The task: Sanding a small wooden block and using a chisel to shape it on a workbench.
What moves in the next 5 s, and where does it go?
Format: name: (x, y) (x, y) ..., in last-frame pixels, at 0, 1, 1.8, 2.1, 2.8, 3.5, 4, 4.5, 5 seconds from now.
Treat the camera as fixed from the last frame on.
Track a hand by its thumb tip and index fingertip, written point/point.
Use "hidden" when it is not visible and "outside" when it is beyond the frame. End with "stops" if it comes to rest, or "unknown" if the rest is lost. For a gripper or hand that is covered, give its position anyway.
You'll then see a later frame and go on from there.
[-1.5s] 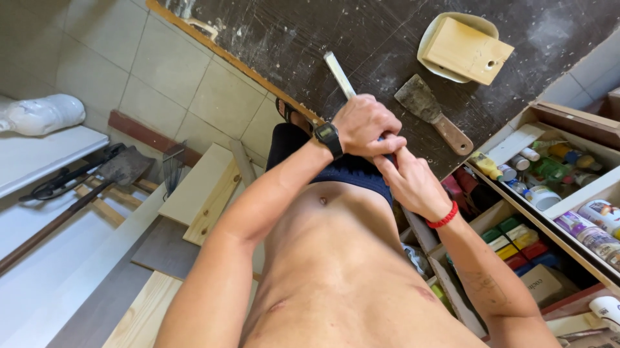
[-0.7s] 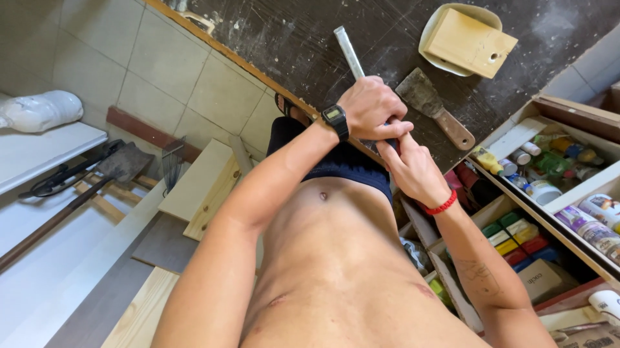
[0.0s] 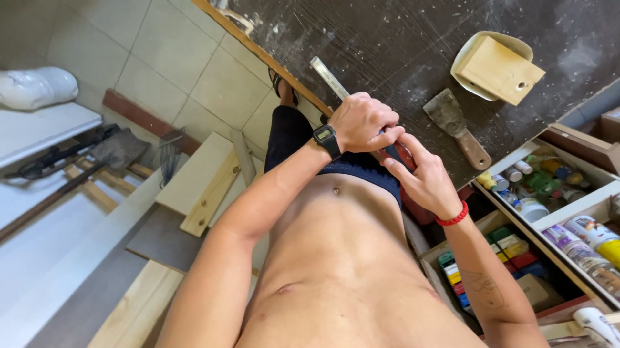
chisel with red and blue handle: (360, 114) (308, 87) (310, 92) (307, 93) (305, 88) (307, 100) (303, 89) (275, 73) (287, 83)
left hand: (402, 132)/(382, 129) (351, 113)/(334, 109) (349, 116)/(331, 112) (348, 120)/(331, 115) (346, 119)/(328, 113) (347, 126)/(328, 121) (344, 117)/(327, 113) (317, 97)/(302, 95) (331, 109)/(316, 105)
right hand: (387, 161)/(390, 133) (328, 138)/(335, 119) (321, 140)/(328, 137) (321, 143)/(327, 141) (317, 142)/(324, 138) (322, 151)/(329, 145) (319, 142)/(326, 132) (293, 125)/(303, 109) (304, 137)/(317, 130)

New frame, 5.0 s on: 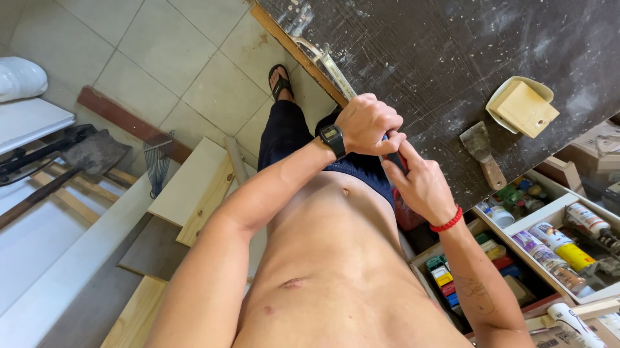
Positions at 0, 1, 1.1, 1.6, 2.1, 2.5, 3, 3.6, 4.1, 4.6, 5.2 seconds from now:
chisel with red and blue handle: (362, 112) (368, 110) (368, 110) (372, 110) (372, 107) (371, 105) (370, 104) (366, 99) (372, 105) (374, 105) (366, 97)
left hand: (402, 139)/(384, 133) (406, 132)/(389, 127) (406, 134)/(390, 128) (411, 130)/(396, 127) (413, 128)/(395, 126) (411, 123)/(394, 123) (410, 125)/(393, 122) (406, 117)/(389, 116) (412, 122)/(395, 122) (415, 122)/(399, 120) (405, 113)/(392, 112)
right hand: (384, 165)/(393, 158) (389, 159)/(398, 152) (391, 159)/(400, 152) (397, 157)/(401, 149) (399, 154)/(399, 138) (396, 151)/(396, 132) (394, 153)/(395, 133) (396, 147)/(398, 133) (401, 152)/(402, 136) (403, 150)/(403, 134) (397, 143)/(396, 125)

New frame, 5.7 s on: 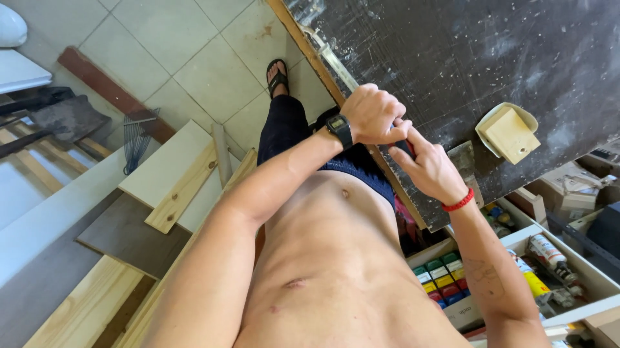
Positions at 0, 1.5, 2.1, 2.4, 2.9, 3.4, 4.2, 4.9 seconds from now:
chisel with red and blue handle: (366, 104) (354, 83) (349, 78) (345, 75) (349, 82) (349, 88) (358, 77) (352, 71)
left hand: (406, 125)/(391, 121) (392, 117)/(375, 113) (386, 114)/(371, 111) (381, 111)/(368, 108) (385, 114)/(370, 109) (386, 116)/(372, 112) (400, 93)/(379, 100) (395, 91)/(379, 91)
right hand: (392, 154)/(394, 141) (369, 134)/(372, 126) (365, 132)/(368, 129) (360, 130)/(364, 123) (359, 126)/(365, 121) (364, 135)/(369, 127) (388, 122)/(389, 99) (378, 114)/(391, 116)

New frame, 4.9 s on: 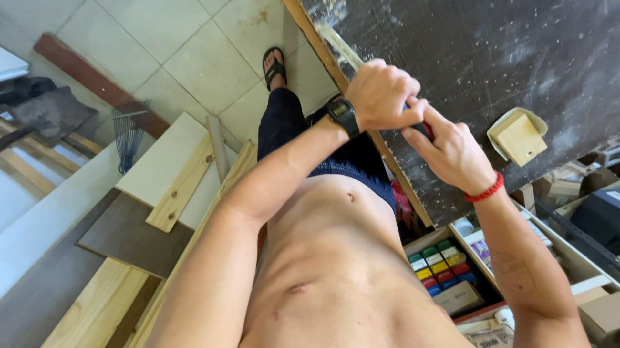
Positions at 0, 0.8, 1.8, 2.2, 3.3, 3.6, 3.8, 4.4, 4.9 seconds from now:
chisel with red and blue handle: (377, 83) (376, 91) (476, 81) (459, 99) (449, 111) (449, 65) (434, 47) (439, 34) (448, 26)
left hand: (420, 105)/(401, 102) (416, 119)/(402, 115) (366, 96)/(386, 54) outside (476, 150)/(490, 126) (493, 121)/(464, 107) (487, 96)/(449, 84) (491, 70)/(463, 65) (507, 58)/(475, 56)
right hand: (405, 130)/(417, 131) (400, 144)/(400, 131) (457, 140)/(464, 119) (442, 150)/(450, 129) (435, 168)/(443, 148) (431, 131)/(434, 119) (418, 116)/(417, 111) (433, 102)/(429, 117) (448, 88)/(438, 101)

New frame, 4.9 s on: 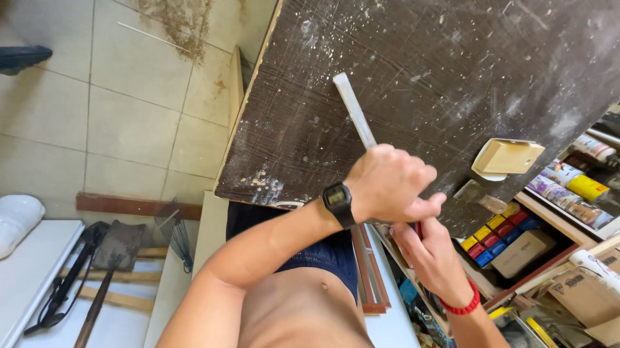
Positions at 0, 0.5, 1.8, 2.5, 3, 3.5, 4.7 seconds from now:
chisel with red and blue handle: (377, 159) (384, 157) (382, 150) (376, 137) (376, 139) (369, 152) (378, 143)
left hand: (441, 196)/(412, 186) (452, 195)/(427, 185) (448, 187)/(423, 178) (442, 186)/(422, 169) (441, 188)/(410, 176) (431, 194)/(405, 186) (431, 198)/(408, 183)
right hand: (401, 223)/(397, 233) (417, 221)/(424, 243) (407, 213)/(413, 235) (402, 210)/(395, 214) (395, 210)/(397, 232) (389, 220)/(396, 245) (384, 214)/(384, 230)

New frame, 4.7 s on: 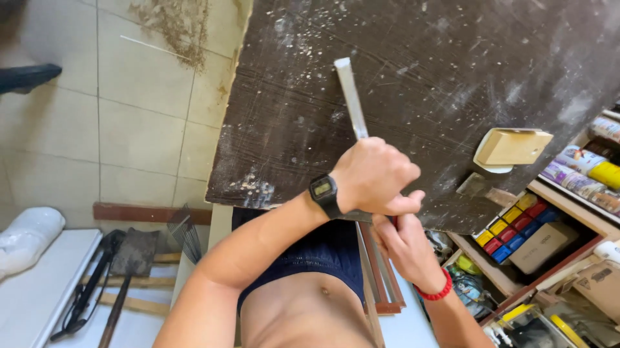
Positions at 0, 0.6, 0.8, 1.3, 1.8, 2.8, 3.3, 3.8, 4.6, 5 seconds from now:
chisel with red and blue handle: (364, 143) (404, 165) (471, 175) outside (607, 83) stops
wooden sanding block with sandpaper: (512, 148) (512, 148) (512, 148) (512, 148) (512, 148) (397, 89) (342, 32) (353, 10) (351, 9) (281, 6)
left hand: (422, 197)/(398, 182) (454, 198)/(432, 192) (474, 219)/(489, 208) (346, 237)/(348, 231) (308, 256)/(300, 249) (209, 173)/(210, 140) (224, 161)/(215, 129) (225, 162)/(214, 131) (226, 158)/(213, 127) (227, 157)/(210, 128)
right hand: (377, 216)/(378, 232) (405, 229)/(414, 208) (469, 232)/(472, 210) (589, 149)/(606, 144) (538, 182)/(603, 154) (388, 132)/(387, 105) (342, 81)/(331, 51) (341, 66)/(344, 30) (335, 52)/(340, 21) (273, 50)/(265, 18)

